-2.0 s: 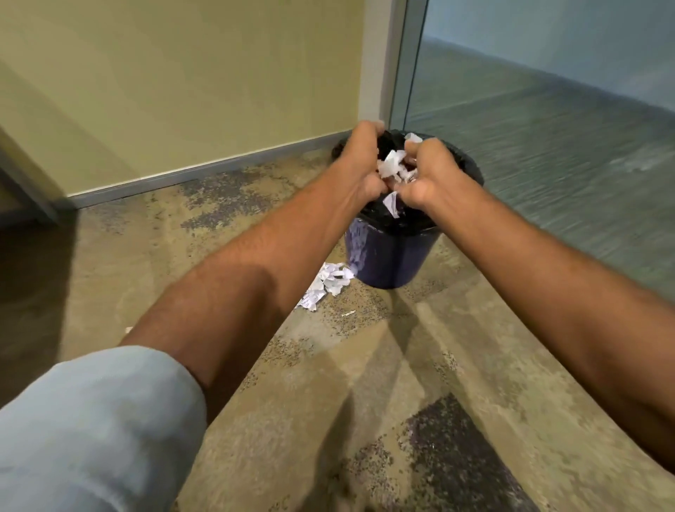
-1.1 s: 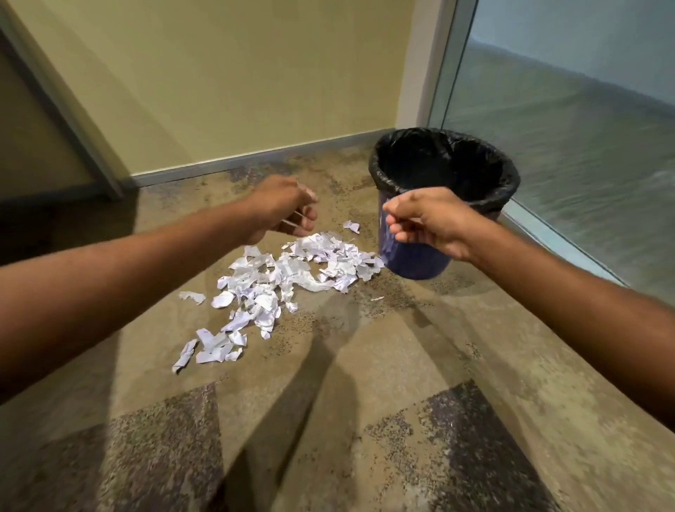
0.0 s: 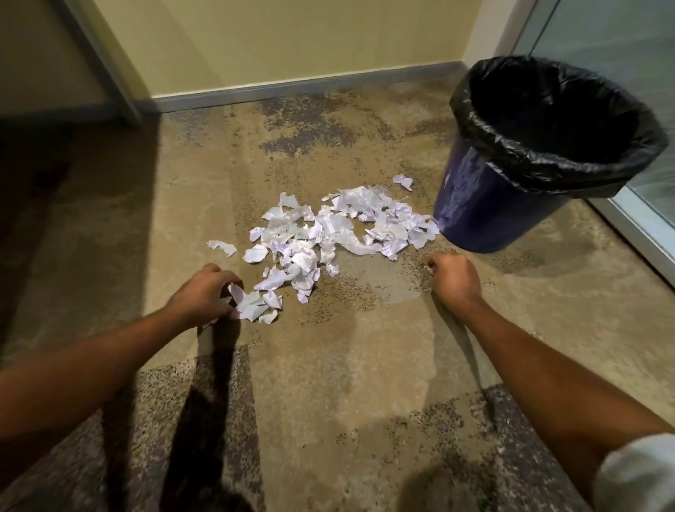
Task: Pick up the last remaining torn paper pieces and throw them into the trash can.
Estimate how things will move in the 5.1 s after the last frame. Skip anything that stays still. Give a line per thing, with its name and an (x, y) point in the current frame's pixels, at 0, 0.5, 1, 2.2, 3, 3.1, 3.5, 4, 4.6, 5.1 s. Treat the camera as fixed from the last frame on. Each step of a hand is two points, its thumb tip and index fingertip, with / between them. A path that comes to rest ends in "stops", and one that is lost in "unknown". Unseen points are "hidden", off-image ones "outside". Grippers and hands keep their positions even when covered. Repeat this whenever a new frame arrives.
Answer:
bunch of torn white paper pieces: (251, 304) (247, 314) (256, 314) (326, 244) (548, 102) (550, 122) hidden hidden hidden hidden
left hand: (231, 319)/(237, 289) (227, 312)/(228, 309) (239, 323)/(239, 315) (315, 272)/(321, 256) (527, 97)/(540, 89) (524, 83)/(530, 79) (425, 115)/(435, 115) (303, 253)/(299, 240) (306, 303)/(287, 243) (297, 270)/(293, 268)
right hand: (448, 277)/(435, 272) (387, 292)/(380, 290) (275, 325)/(281, 303) (324, 258)/(333, 249) (547, 118)/(544, 108) (550, 115)/(547, 112) (491, 105)/(498, 91) (334, 282)/(331, 273) (332, 323)/(321, 318) (328, 288)/(324, 288)

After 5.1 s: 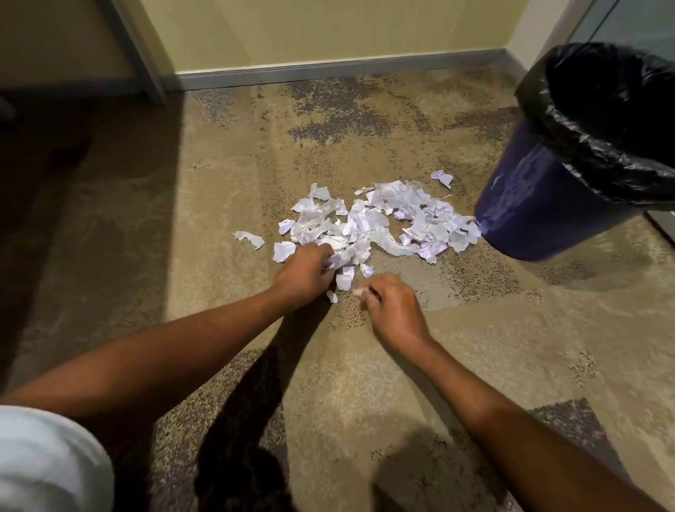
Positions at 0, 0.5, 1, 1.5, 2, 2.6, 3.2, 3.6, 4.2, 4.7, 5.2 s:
bunch of torn white paper pieces: (342, 259) (317, 248) (333, 253) (375, 216) (501, 71) outside (632, 147) hidden hidden hidden hidden
left hand: (331, 269)/(326, 266) (297, 266)/(295, 249) (319, 268)/(320, 254) (377, 222)/(376, 207) (511, 90)/(510, 65) outside (665, 89)/outside (608, 59)/(611, 63) (331, 208)/(323, 202) (284, 248)/(286, 246) (316, 268)/(315, 254)
right hand: (365, 291)/(361, 291) (346, 253)/(349, 229) (353, 267)/(347, 262) (385, 223)/(387, 217) (520, 96)/(527, 84) outside outside (669, 91)/(669, 83) (386, 257)/(385, 256) (353, 289)/(342, 288) (337, 287)/(331, 293)

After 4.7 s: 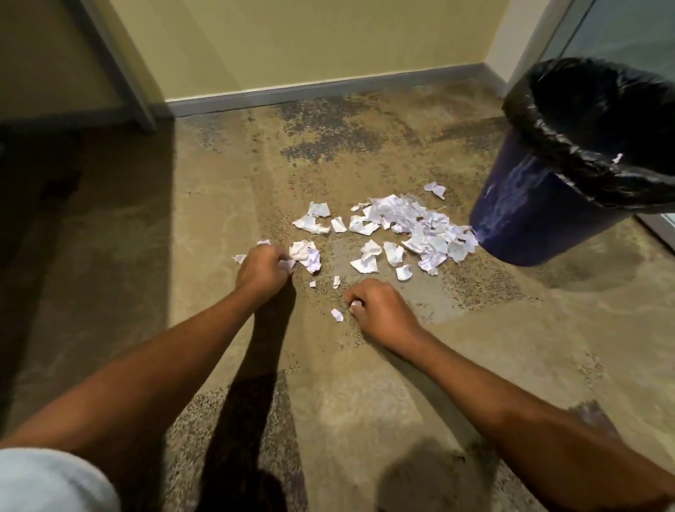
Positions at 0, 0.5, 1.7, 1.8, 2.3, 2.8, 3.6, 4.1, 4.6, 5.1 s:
bunch of torn white paper pieces: (299, 255) (307, 262) (303, 251) (299, 250) (295, 252) (274, 244) (332, 301) (431, 228) outside hidden
left hand: (286, 269)/(288, 266) (319, 288)/(317, 274) (252, 263)/(258, 243) (248, 260)/(255, 244) (260, 245)/(250, 247) (260, 250)/(267, 236) (294, 276)/(292, 289) (409, 180)/(413, 203) (649, 26)/(656, 38) (659, 52)/(622, 67)
right hand: (358, 307)/(347, 306) (342, 306)/(337, 313) (316, 254)/(317, 249) (300, 247)/(313, 238) (296, 251)/(305, 244) (310, 247)/(311, 239) (333, 293)/(331, 296) (414, 208)/(408, 211) (670, 54)/outside outside

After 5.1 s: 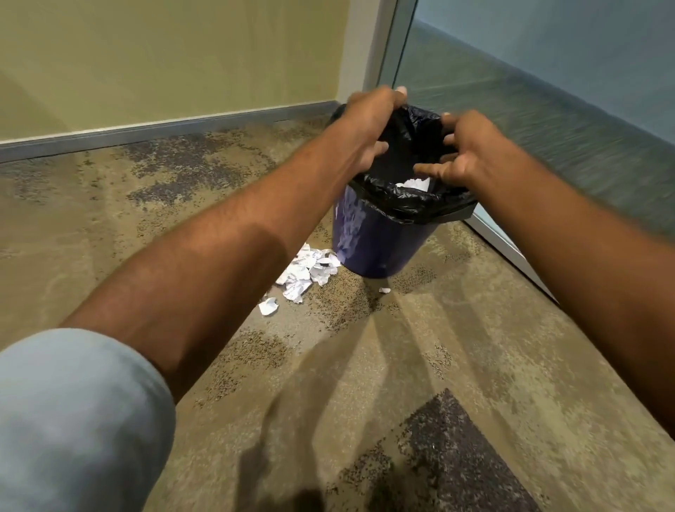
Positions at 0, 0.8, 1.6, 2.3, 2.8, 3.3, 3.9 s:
bunch of torn white paper pieces: (241, 295) (241, 295) (241, 295) (237, 295) (231, 296) (207, 283) (223, 281)
left hand: (404, 98)/(392, 109) (155, 265)/(152, 267) (115, 338)/(121, 335) (146, 260)/(155, 235) (156, 287)/(163, 268) (167, 288)/(174, 282) (206, 287)/(214, 279)
right hand: (440, 128)/(427, 127) (389, 308)/(375, 297) (310, 299)/(303, 299) (255, 299)/(250, 301) (233, 286)/(232, 290) (202, 316)/(217, 268) (222, 292)/(223, 283)

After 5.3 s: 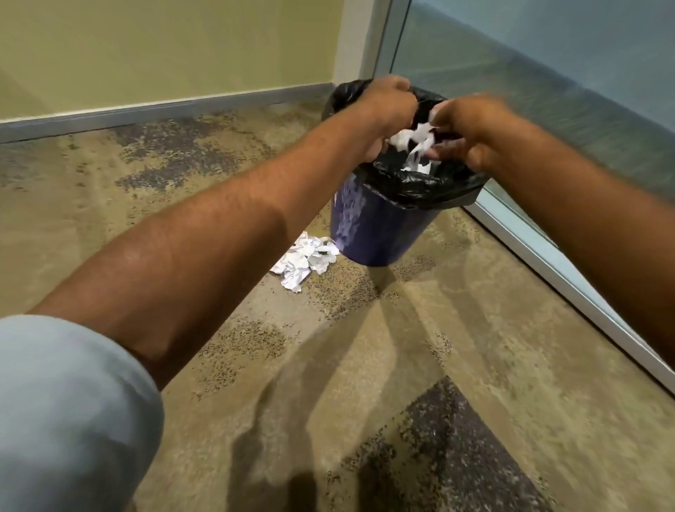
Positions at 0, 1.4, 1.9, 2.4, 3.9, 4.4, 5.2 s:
bunch of torn white paper pieces: (305, 259) (298, 269) (280, 259) (256, 257) (321, 67) (423, 93) hidden
left hand: (401, 116)/(416, 93) (283, 274)/(285, 258) (249, 257)/(249, 234) (215, 263)/(212, 244) (297, 98)/(297, 82) (400, 90)/(402, 96) (342, 48)/(341, 59)
right hand: (432, 125)/(430, 118) (291, 294)/(306, 251) (288, 276)/(287, 255) (260, 283)/(271, 252) (316, 126)/(314, 80) (428, 124)/(422, 107) (418, 90)/(429, 51)

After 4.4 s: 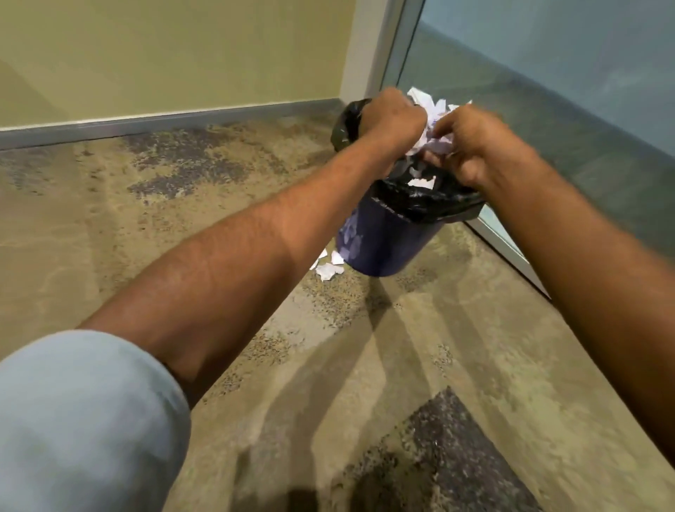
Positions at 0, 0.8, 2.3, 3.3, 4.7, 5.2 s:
bunch of torn white paper pieces: (262, 239) (262, 239) (262, 239) (256, 239) (324, 67) (429, 140)
left hand: (410, 111)/(411, 117) (358, 72)/(356, 82) (226, 249)/(221, 247) (260, 250)/(258, 242) (326, 103)/(336, 85) (446, 110)/(437, 128)
right hand: (435, 143)/(430, 127) (427, 111)/(438, 77) (331, 269)/(333, 256) (278, 267)/(286, 238) (334, 117)/(328, 80) (425, 141)/(416, 138)

